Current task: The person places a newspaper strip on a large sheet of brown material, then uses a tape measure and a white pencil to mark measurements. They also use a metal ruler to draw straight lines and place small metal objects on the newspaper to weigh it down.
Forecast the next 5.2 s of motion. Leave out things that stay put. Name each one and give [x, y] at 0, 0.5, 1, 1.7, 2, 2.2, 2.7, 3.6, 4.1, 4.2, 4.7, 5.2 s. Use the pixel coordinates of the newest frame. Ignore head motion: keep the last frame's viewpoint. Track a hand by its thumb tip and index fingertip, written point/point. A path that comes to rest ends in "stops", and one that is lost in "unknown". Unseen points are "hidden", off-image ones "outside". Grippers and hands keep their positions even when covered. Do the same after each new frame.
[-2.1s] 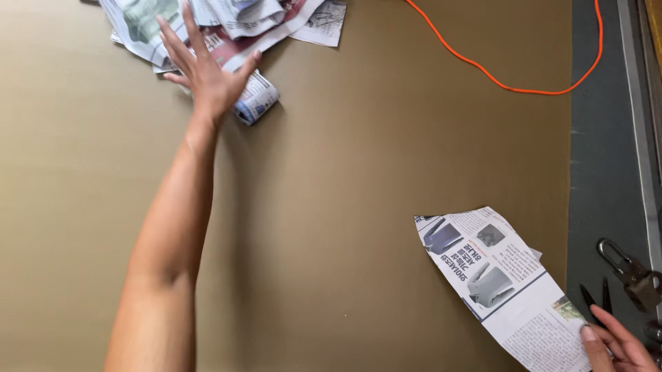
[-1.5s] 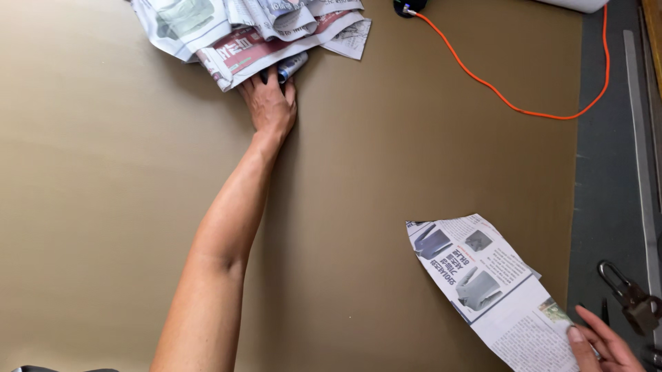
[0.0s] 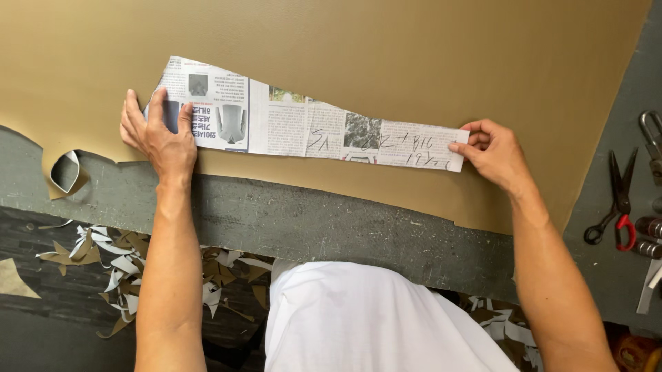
tapered newspaper strip: [308, 126] [311, 136] [297, 134] [296, 152] [309, 129] [314, 135] [313, 144] [267, 144] [264, 146] [258, 140] [212, 143] [231, 130]
left hand: [190, 107]/[164, 92] [191, 112]/[168, 93] [173, 110]/[150, 98] [162, 122]/[157, 108] [146, 106]/[142, 101] [160, 119]/[154, 113] [176, 125]/[173, 118] [109, 111]/[104, 109] [178, 126]/[155, 112] [172, 126]/[150, 113] [131, 129]/[108, 115] [312, 165]/[308, 145]
right hand: [453, 146]/[460, 133] [446, 160]/[466, 150] [434, 163]/[455, 156] [428, 178]/[432, 167] [465, 179]/[465, 166] [472, 181]/[470, 173] [460, 188]/[453, 182] [413, 164]/[423, 165] [404, 162]/[416, 166] [399, 162]/[411, 166] [359, 163]/[375, 164] [479, 185]/[480, 185]

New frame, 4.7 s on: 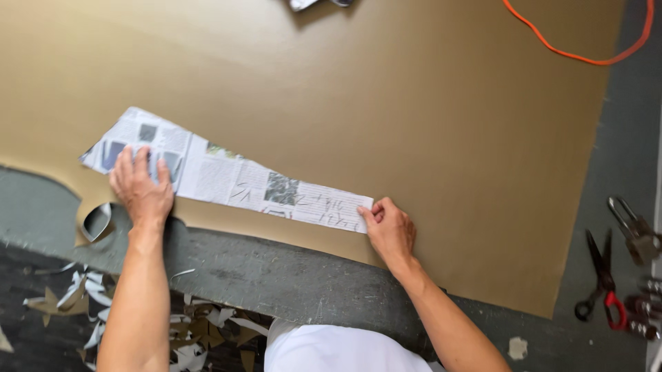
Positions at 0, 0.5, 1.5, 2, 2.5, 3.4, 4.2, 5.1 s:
tapered newspaper strip: [230, 181] [261, 174] [279, 188] stops
metal socket: [642, 308] [642, 308] [423, 223] [380, 216] stops
black tape measure: hidden outside outside outside outside outside [397, 299] [333, 274]
white pencil: hidden outside outside outside outside hidden [436, 314] [476, 280]
left hand: [161, 162]/[144, 149] [317, 208]/[315, 190] [357, 223]/[337, 195] [353, 222]/[331, 187] [433, 285]/[436, 257] [543, 351]/[549, 318] [413, 316]/[407, 277] [345, 270]/[340, 265]
right hand: [360, 209]/[374, 212] [469, 240]/[470, 240] [419, 237]/[430, 217] [411, 226]/[425, 204] [660, 358]/outside outside [410, 294]/[409, 288] [452, 258]/[451, 253]

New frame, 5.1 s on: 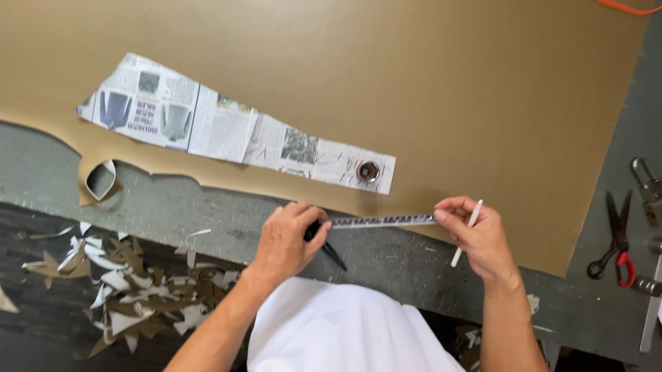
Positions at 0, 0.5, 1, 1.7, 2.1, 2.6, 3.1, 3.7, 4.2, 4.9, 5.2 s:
metal socket: [368, 172] [368, 172] [370, 158] [328, 152] stops
black tape measure: [312, 229] [277, 168] [262, 149] [291, 140] [351, 141] [272, 115] stops
white pencil: [467, 234] [480, 175] [388, 167] [430, 161] [477, 178] [561, 224] [527, 225] [526, 221] [526, 223] [527, 216] [542, 210]
left hand: [325, 225]/[320, 220] [290, 165]/[285, 160] [274, 141]/[269, 142] [306, 135]/[300, 133] [364, 141]/[363, 138] [289, 121]/[288, 111] [285, 125]/[283, 119] [289, 122]/[288, 114] stops
right hand: [441, 212]/[440, 207] [454, 159]/[458, 150] [363, 168]/[371, 144] [397, 154]/[405, 130] [435, 152]/[439, 149] [541, 205]/[543, 205] [514, 206]/[527, 198] [514, 206]/[527, 196] [514, 210]/[527, 199] [516, 203]/[531, 189] [527, 197]/[530, 192]

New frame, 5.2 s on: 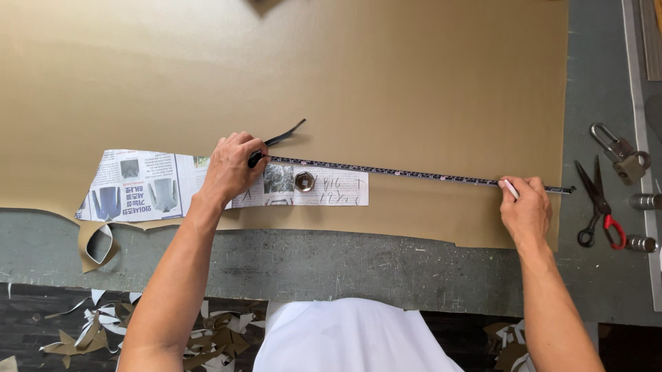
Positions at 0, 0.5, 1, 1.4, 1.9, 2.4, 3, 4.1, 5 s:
white pencil: [514, 193] [516, 193] [509, 196] [505, 196] [502, 193] [498, 198] [494, 197] [488, 207] [477, 201]
right hand: [503, 185]/[505, 179] [503, 184]/[506, 181] [497, 188]/[502, 182] [489, 195]/[502, 180] [488, 188]/[495, 180] [487, 193]/[493, 183] [482, 192]/[488, 183] [483, 202]/[489, 189] [470, 200]/[478, 189]

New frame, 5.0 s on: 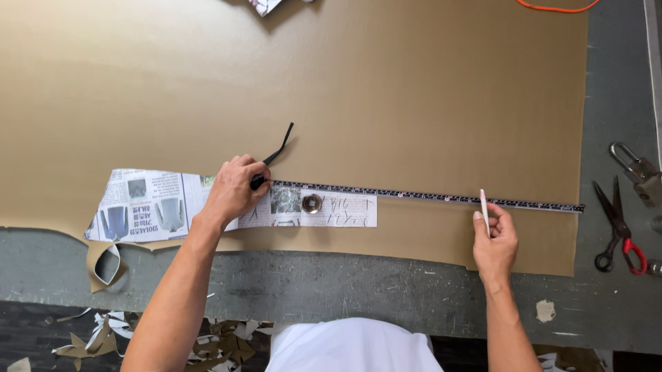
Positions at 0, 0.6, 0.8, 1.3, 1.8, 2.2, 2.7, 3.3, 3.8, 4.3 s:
tapered newspaper strip: [234, 205] [234, 205] [234, 205] [234, 205] [220, 213] [222, 209] [213, 207] [159, 192] [140, 188] [147, 183]
metal socket: [311, 204] [311, 204] [311, 204] [311, 204] [311, 204] [304, 215] [294, 215] [240, 208] [225, 195] [225, 195]
black tape measure: [257, 181] [261, 183] [307, 183] [395, 181] [350, 214] [324, 230] [311, 230] [248, 219] [323, 231] [350, 244]
white pencil: [485, 215] [591, 231] [502, 207] [394, 235] [345, 192] [319, 211] [304, 213] [238, 201] [327, 202] [374, 216]
left hand: [267, 185]/[266, 179] [276, 186]/[274, 178] [334, 192]/[327, 148] [430, 193]/[417, 145] [287, 215]/[259, 190] [284, 222]/[250, 193] [276, 223]/[241, 192] [217, 212]/[186, 180] [189, 199]/[154, 168] [368, 260]/[350, 218]
right hand: [478, 214]/[486, 203] [582, 216]/[608, 218] [486, 199]/[488, 199] [422, 176]/[395, 178] [326, 220]/[342, 201] [316, 233]/[320, 207] [302, 234]/[305, 208] [233, 226]/[247, 198] [324, 207]/[316, 220] [369, 220]/[355, 223]

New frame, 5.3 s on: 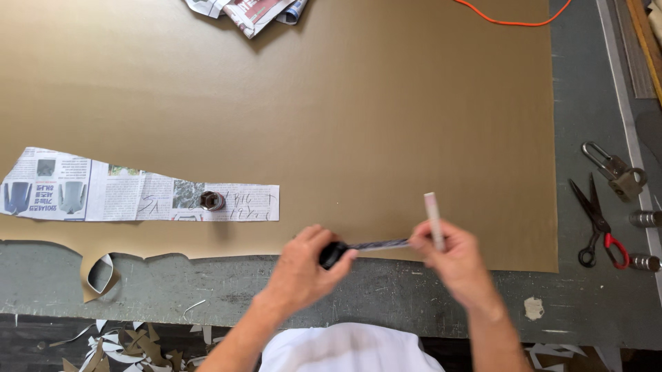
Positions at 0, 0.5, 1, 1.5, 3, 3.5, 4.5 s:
black tape measure: [332, 254] [248, 222] [253, 219] [255, 221] [265, 223] stops
white pencil: [434, 223] [579, 219] [574, 215] [569, 222] [570, 233] stops
left hand: [350, 257]/[336, 245] [258, 220]/[260, 211] [267, 220]/[268, 213] [270, 221]/[270, 214] [273, 225]/[273, 220] stops
right hand: [414, 242]/[414, 240] [563, 213]/[563, 216] [556, 223]/[556, 220] [551, 228]/[551, 227] [555, 234]/[555, 232] stops

